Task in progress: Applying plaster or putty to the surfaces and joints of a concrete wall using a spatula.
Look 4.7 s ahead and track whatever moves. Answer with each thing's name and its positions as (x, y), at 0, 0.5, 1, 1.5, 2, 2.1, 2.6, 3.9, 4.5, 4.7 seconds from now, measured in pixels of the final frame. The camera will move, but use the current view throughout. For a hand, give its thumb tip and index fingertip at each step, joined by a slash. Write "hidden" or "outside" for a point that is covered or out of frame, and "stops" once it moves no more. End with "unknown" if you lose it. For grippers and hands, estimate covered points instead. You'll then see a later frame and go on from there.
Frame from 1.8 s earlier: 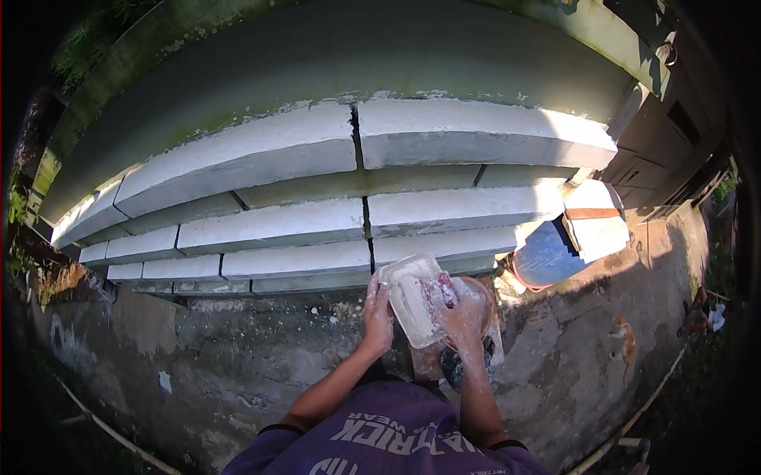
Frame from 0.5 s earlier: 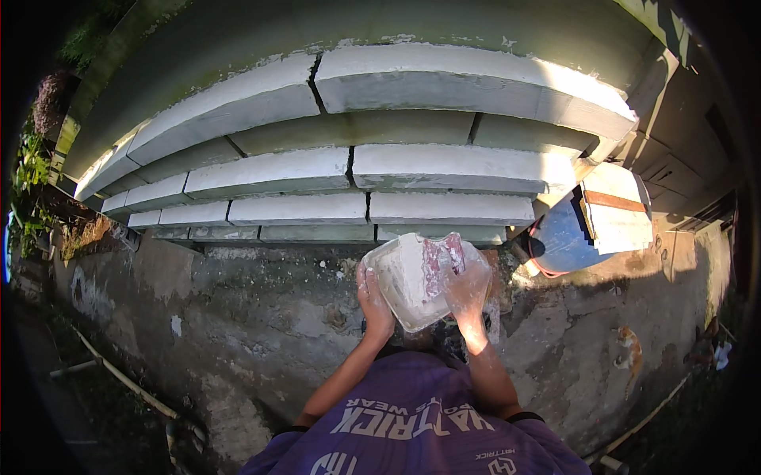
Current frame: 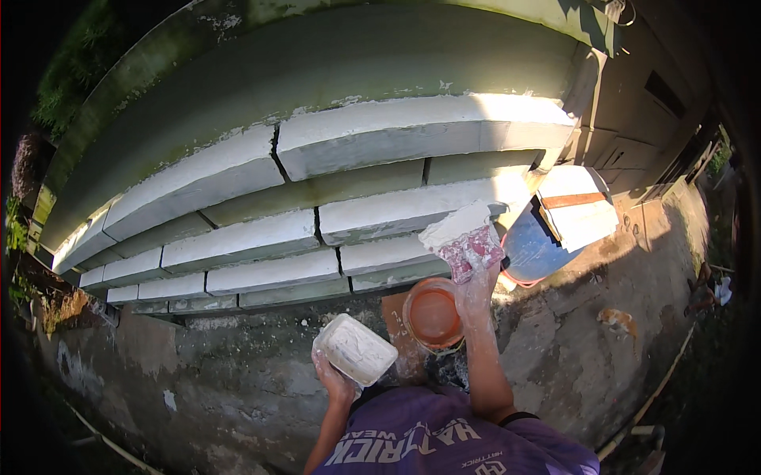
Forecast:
white plastic putty tub: (356, 350) (321, 350) (313, 357) (318, 359) (317, 359) (315, 360) (327, 358) (318, 366) stops
red putty spatula: (466, 241) (390, 144) (473, 158) (416, 168) (377, 179) (433, 166) (336, 185) (410, 158) (402, 169) (338, 188)
left hand: (319, 351)/(321, 338) (287, 355)/(290, 343) (282, 364)/(284, 352) (285, 364)/(287, 352) (285, 365)/(285, 354) (284, 366)/(284, 355) (295, 363)/(297, 352) (287, 373)/(287, 362) stops
right hand: (465, 250)/(478, 234) (389, 166)/(392, 148) (457, 165)/(473, 145) (403, 192)/(410, 166) (383, 205)/(379, 178) (426, 189)/(433, 163) (347, 204)/(348, 180) (395, 176)/(401, 153) (376, 195)/(382, 173) (331, 212)/(327, 192)

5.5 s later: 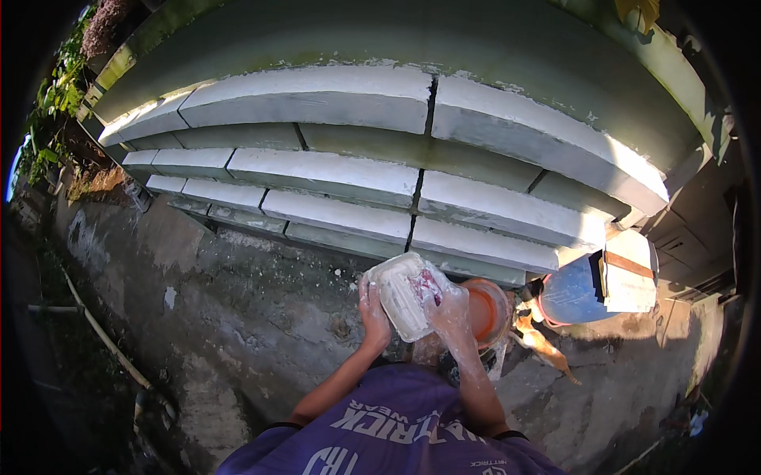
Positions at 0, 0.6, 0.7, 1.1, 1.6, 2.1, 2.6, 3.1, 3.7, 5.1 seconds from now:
white plastic putty tub: (405, 296) (450, 307) (453, 309) (462, 312) (443, 302) (440, 302) (441, 312) (433, 314) (371, 309) (357, 315)
red putty spatula: (426, 289) (464, 306) (468, 307) (479, 310) (475, 339) (456, 330) (449, 313) (476, 305) (559, 187) (505, 161)
left hand: (373, 286)/(373, 272) (425, 290)/(429, 277) (430, 292)/(433, 280) (440, 298)/(439, 284) (414, 295)/(410, 280) (414, 301)/(413, 285) (418, 305)/(417, 288) (398, 305)/(398, 289) (337, 307)/(337, 294) (323, 314)/(324, 301)
right hand: (428, 292)/(428, 270) (468, 309)/(470, 292) (472, 312)/(473, 297) (482, 312)/(485, 295) (485, 325)/(485, 314) (470, 318)/(472, 308) (463, 308)/(475, 285) (485, 303)/(488, 286) (541, 202)/(557, 183) (480, 178)/(495, 154)

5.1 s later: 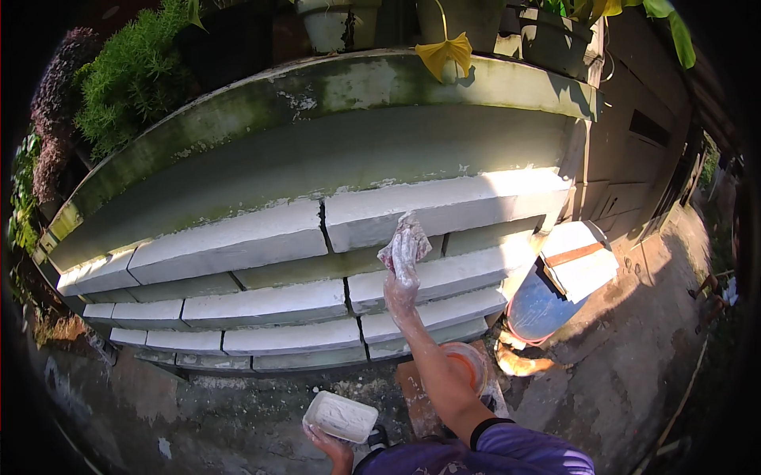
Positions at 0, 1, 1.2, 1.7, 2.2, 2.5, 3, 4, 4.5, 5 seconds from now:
white plastic putty tub: (341, 418) (330, 418) (330, 420) (327, 420) (324, 417) (325, 417) (325, 411) (321, 397) stops
red putty spatula: (405, 243) (383, 272) (404, 268) (417, 246) (387, 270) (409, 260) (437, 244) (348, 258) (463, 235) (373, 273)
left hand: (311, 427)/(307, 416) (300, 430)/(297, 419) (300, 431)/(297, 422) (297, 428)/(295, 418) (292, 425)/(292, 415) (294, 424)/(293, 414) (294, 417)/(293, 408) (290, 399)/(291, 389) stops
right hand: (392, 266)/(394, 242) (385, 288)/(388, 281) (411, 282)/(413, 274) (400, 262)/(405, 235) (394, 279)/(394, 272) (415, 263)/(416, 256) (424, 261)/(435, 242) (345, 285)/(344, 261) (449, 244)/(463, 227) (375, 292)/(374, 276)

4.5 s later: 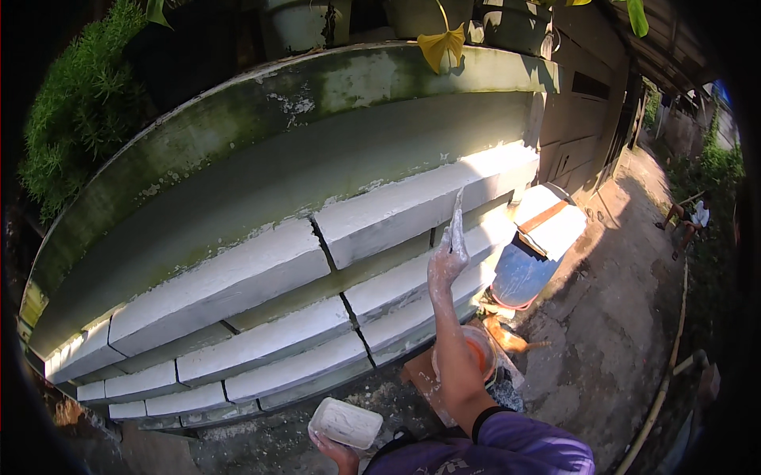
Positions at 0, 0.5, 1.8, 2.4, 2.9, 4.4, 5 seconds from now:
red putty spatula: (457, 222) (379, 281) (466, 215) (469, 249) (464, 221) (454, 250) (451, 244)
right hand: (444, 233)/(455, 214) (385, 299)/(383, 284) (459, 223)/(465, 204) (461, 265)/(465, 246) (453, 231)/(461, 211) (452, 264)/(454, 266) (444, 261)/(447, 268)

